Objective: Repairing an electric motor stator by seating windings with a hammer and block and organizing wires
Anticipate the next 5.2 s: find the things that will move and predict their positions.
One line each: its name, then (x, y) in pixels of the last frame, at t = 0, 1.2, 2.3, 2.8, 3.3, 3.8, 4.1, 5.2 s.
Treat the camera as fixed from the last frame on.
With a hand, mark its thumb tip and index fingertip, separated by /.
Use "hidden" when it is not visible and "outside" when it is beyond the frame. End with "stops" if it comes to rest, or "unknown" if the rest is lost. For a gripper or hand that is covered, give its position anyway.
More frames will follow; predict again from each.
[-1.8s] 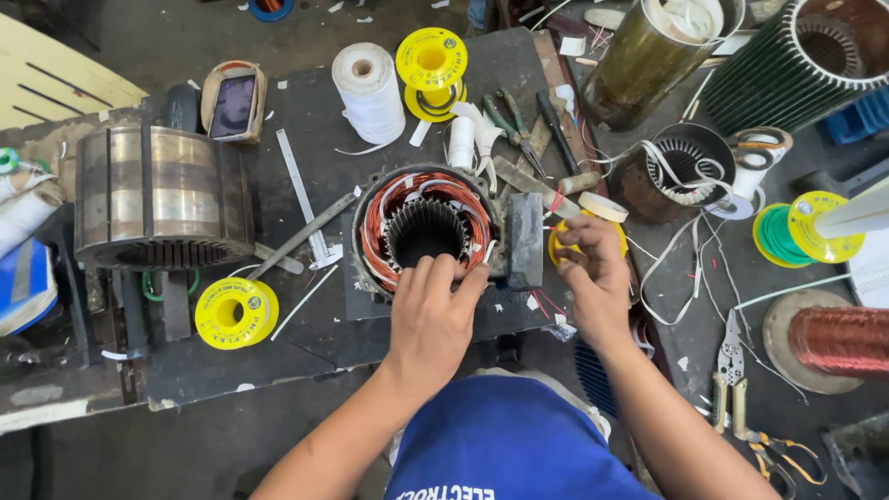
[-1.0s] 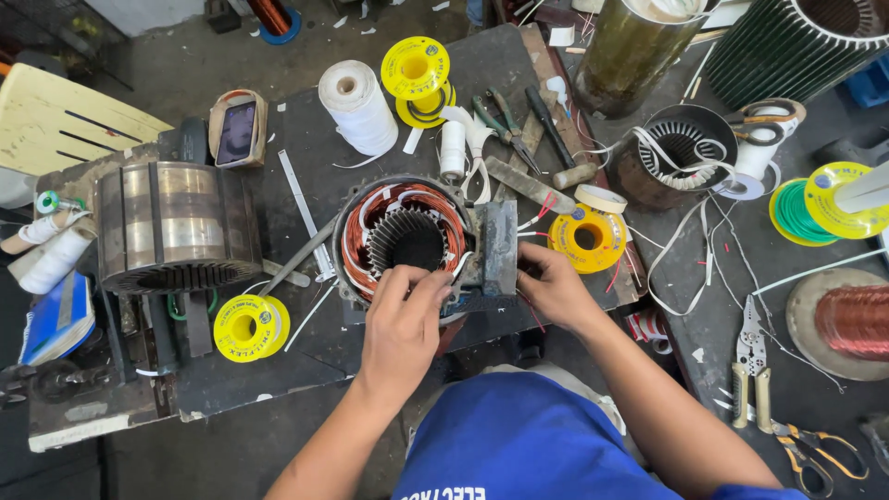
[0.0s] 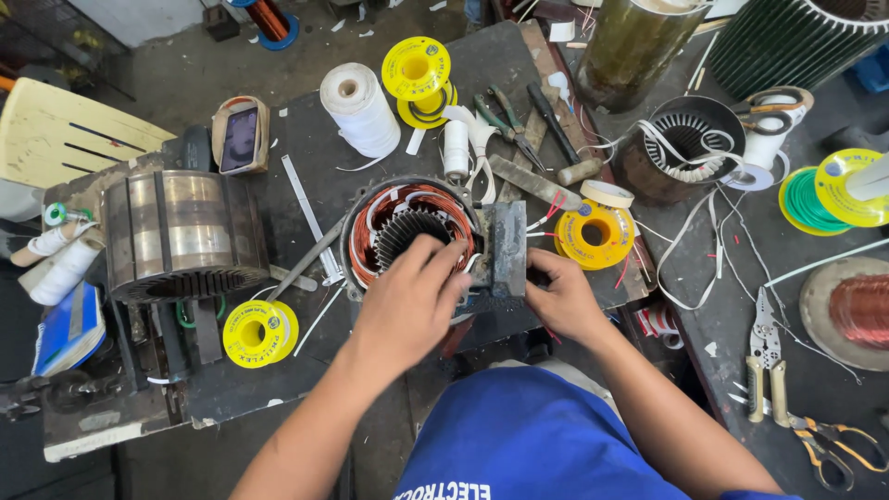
left hand: (468, 276)/(466, 251) (474, 269)/(479, 260) (473, 283)/(469, 275) (459, 303)/(457, 291) (424, 304)/(444, 293) (424, 305)/(439, 300) (448, 307)/(450, 297) (447, 303)/(451, 294)
right hand: (502, 273)/(516, 281) (525, 277)/(525, 279) (528, 284)/(529, 293) (528, 290)/(538, 298) (536, 284)/(544, 293) (537, 288)/(539, 295) (540, 304)/(532, 303) (568, 302)/(549, 300)

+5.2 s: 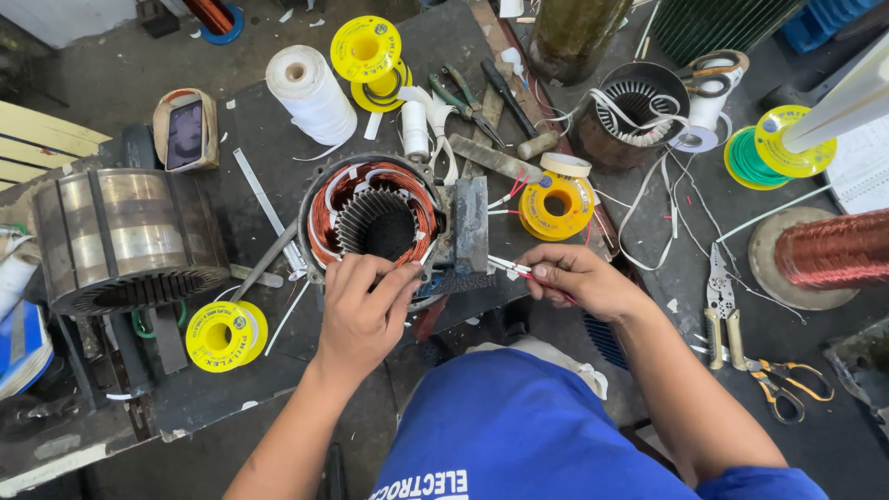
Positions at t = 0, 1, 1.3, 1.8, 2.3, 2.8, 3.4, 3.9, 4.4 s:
motor stator with copper windings and lead wires: (374, 218) (369, 217) (371, 215) (357, 220) (356, 222) (347, 216) (354, 220) (352, 219) (345, 221)
long flat grey block: (496, 160) (496, 160) (496, 160) (492, 130) (403, 152) (405, 250) (407, 272) (395, 272) (388, 224)
left hand: (413, 277)/(417, 268) (384, 294)/(398, 287) (381, 291)/(397, 278) (382, 290)/(385, 283) (379, 291)/(381, 285) (372, 284)/(374, 289) (373, 288)/(370, 290) (373, 286)/(367, 285) (345, 289)/(338, 294)
right hand: (535, 269)/(517, 269) (556, 249)/(541, 248) (600, 201)/(598, 194) (515, 154)/(509, 133) (382, 203)/(410, 214) (365, 277)/(384, 279) (382, 289)/(401, 286) (365, 287)/(381, 287) (375, 251)/(371, 257)

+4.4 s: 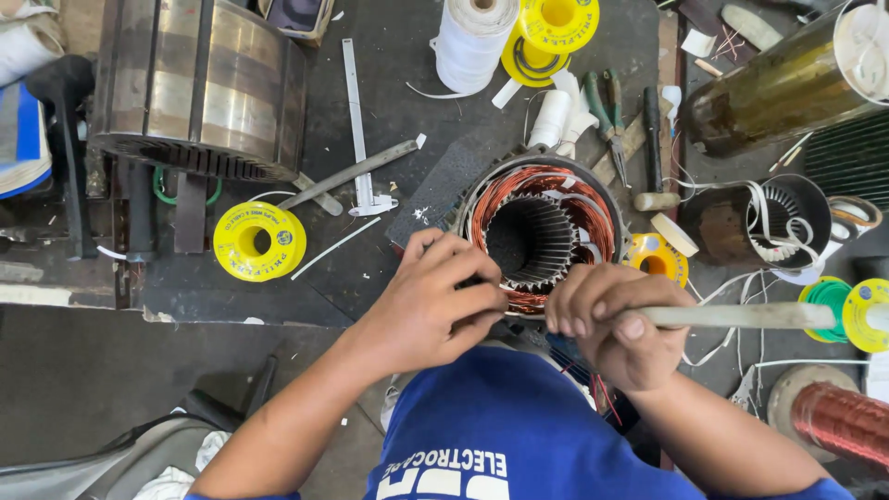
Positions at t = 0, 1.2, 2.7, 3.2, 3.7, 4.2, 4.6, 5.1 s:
motor stator with copper windings and lead wires: (539, 236) (543, 238) (568, 236) (558, 236) (543, 236) (542, 242) stops
long flat grey block: (681, 317) (639, 293) (838, 276) (685, 277) (599, 324) (772, 367) (695, 364) (686, 308)
left hand: (503, 309)/(492, 309) (492, 299)/(492, 301) (502, 317)/(497, 288) (520, 330)/(462, 227) (525, 324)/(456, 242) (529, 336)/(457, 245) stops
right hand: (627, 325)/(599, 319) (582, 301)/(569, 292) (854, 285)/(834, 272) (621, 306)/(607, 307) (541, 317)/(534, 328) (846, 397)/(764, 396) (644, 376)/(635, 364) (635, 309)/(638, 325)

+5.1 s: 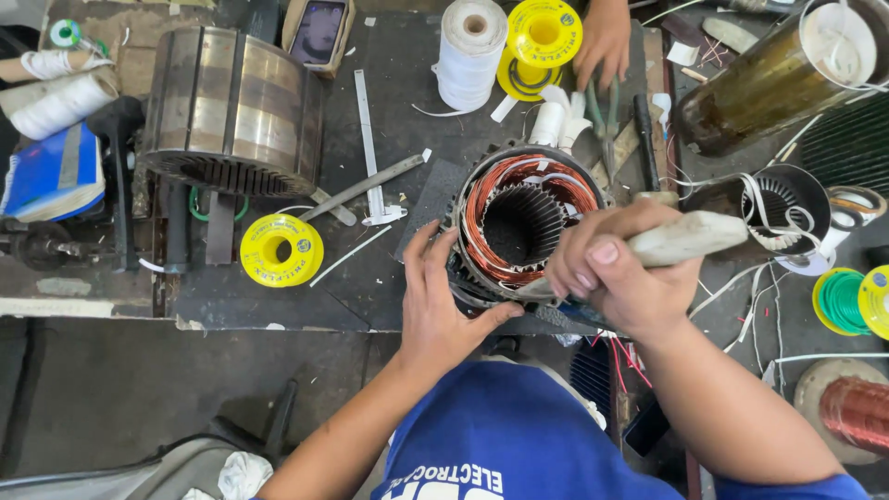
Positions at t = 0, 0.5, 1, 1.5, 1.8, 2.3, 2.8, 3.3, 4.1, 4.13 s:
motor stator with copper windings and lead wires: (529, 222) (528, 222) (533, 223) (533, 230) (535, 230) (532, 233) (532, 233) (532, 233) (539, 244) (541, 243)
long flat grey block: (646, 250) (560, 288) (829, 279) (640, 252) (592, 257) (585, 276) stops
left hand: (525, 312)/(454, 229) (516, 303)/(453, 230) (501, 297)/(454, 214) (477, 346)/(479, 328) (520, 377)/(492, 351) (535, 404)/(532, 384) (543, 434)/(543, 392) (557, 368)/(538, 347) (568, 348)/(564, 340) (567, 348)/(562, 342)
right hand: (595, 246)/(602, 264) (498, 280)/(514, 296) outside (653, 281)/(658, 242) (607, 288)/(622, 243) (550, 385)/(531, 393) (539, 422)/(523, 432) (548, 412)/(535, 422) (568, 352)/(593, 326) (569, 350)/(594, 327)

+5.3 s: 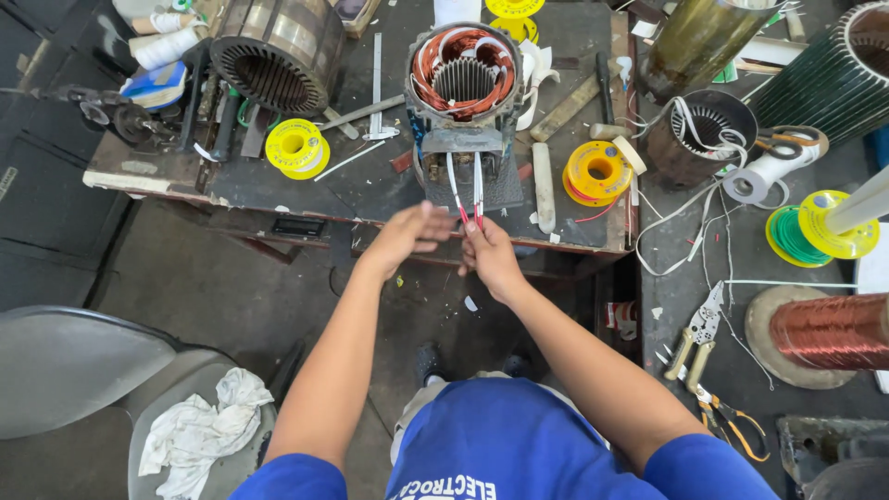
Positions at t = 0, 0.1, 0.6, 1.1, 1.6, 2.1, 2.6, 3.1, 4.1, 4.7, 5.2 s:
left hand: (427, 202)/(447, 211) (454, 194)/(466, 192) (474, 208)/(486, 216) (468, 242)/(475, 254) (418, 232)/(449, 237) (409, 157)/(411, 141) (366, 102)/(378, 91) (393, 75)/(390, 59) (404, 39)/(408, 37) (395, 45)/(404, 38) (398, 61)/(408, 57)
right hand: (470, 223)/(460, 234) (468, 230)/(458, 242) (463, 239)/(460, 263) (488, 229)/(478, 223) (469, 224)/(461, 231) (531, 161)/(536, 135) (441, 201)/(446, 158) (522, 74)/(521, 64) (495, 20)/(492, 12) (495, 32)/(491, 25) (500, 41)/(498, 30)

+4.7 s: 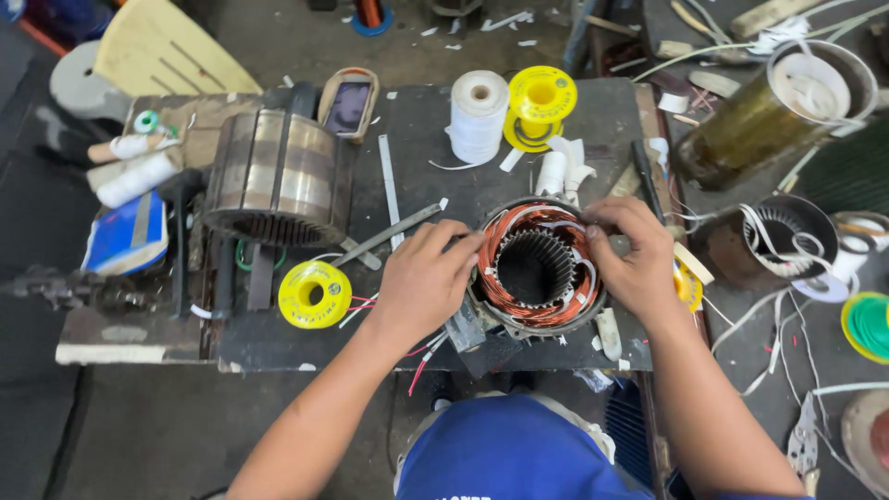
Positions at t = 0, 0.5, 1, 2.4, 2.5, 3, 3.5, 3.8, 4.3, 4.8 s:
left hand: (472, 255)/(479, 240) (476, 270)/(485, 259) (490, 261)/(480, 261) (563, 307)/(566, 306) (563, 307)/(567, 308) (561, 306)/(558, 303) (560, 310)/(561, 302) (430, 168)/(439, 194) (369, 219)/(355, 217) (540, 219)/(547, 196)
right hand: (591, 226)/(585, 219) (603, 242)/(600, 232) (572, 287)/(561, 283) (602, 292)/(599, 277) (603, 289)/(599, 278) (603, 287)/(596, 276) (603, 286)/(597, 273) (623, 262)/(622, 251) (552, 222)/(558, 218) (556, 227)/(567, 227)

